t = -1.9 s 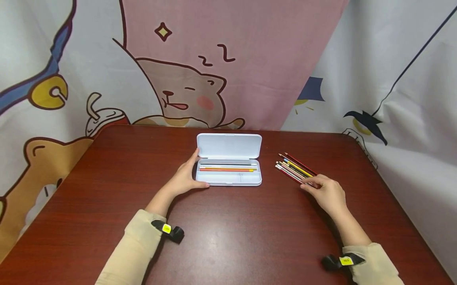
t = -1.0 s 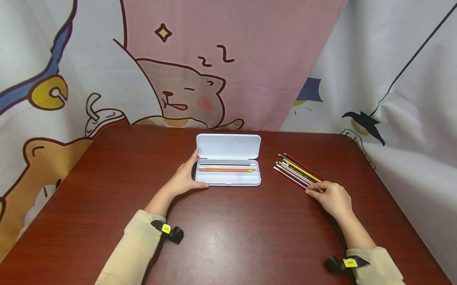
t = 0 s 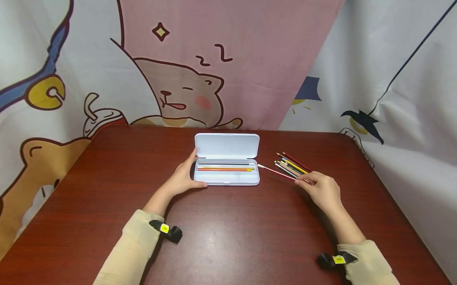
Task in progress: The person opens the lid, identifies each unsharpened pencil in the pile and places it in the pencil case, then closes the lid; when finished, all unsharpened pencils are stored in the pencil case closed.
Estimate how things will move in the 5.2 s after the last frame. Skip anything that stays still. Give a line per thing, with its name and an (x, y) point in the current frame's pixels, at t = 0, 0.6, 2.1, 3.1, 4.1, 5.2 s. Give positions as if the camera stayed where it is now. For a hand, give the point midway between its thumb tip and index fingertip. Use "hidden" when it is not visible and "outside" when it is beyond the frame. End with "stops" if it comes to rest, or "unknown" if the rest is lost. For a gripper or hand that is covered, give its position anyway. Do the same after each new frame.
red striped pencil with white eraser: (282, 174) (258, 171) (229, 165) stops
right hand: (302, 181) (273, 174) (238, 165) (260, 165) (306, 177) (330, 182)

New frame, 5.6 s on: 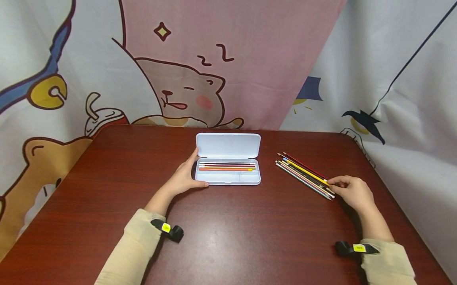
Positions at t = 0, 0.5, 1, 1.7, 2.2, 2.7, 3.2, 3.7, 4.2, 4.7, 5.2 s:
yellow pencil with blue eraser: (308, 173) (309, 173) (309, 170) (288, 170) (267, 170) (244, 166) (232, 164) (229, 163) stops
right hand: (335, 184) (336, 186) (337, 181) (318, 178) (295, 175) (273, 169) (261, 166) (258, 164) (256, 164) stops

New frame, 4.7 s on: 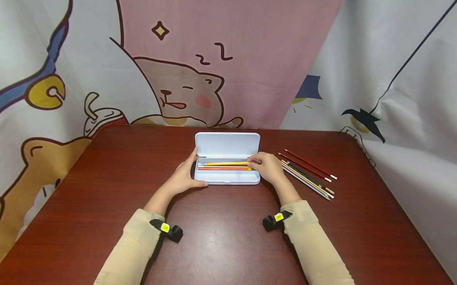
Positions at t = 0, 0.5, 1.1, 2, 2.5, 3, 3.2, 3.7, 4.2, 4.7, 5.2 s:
right hand: (253, 164) (253, 163) (252, 163) (257, 170) (277, 186) (311, 193) (324, 194) (341, 199) (340, 198) (340, 196) (346, 190)

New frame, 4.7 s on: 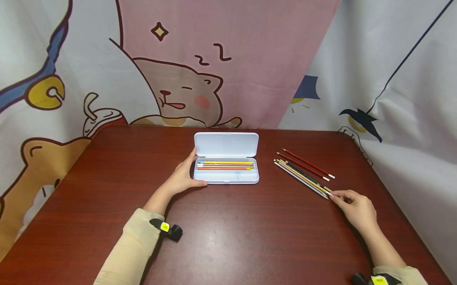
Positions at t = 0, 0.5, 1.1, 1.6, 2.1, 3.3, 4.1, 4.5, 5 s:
yellow striped pencil with white eraser: (304, 177) (307, 172) (269, 167) (240, 162) (228, 163) stops
white pencil case lid: (226, 145) (226, 145) (226, 145) (226, 145) (226, 145) (226, 145) (226, 145) (226, 148) (227, 156)
right hand: (338, 195) (344, 189) (303, 176) (275, 166) (261, 164) (258, 147) (251, 139) (253, 146) (255, 166)

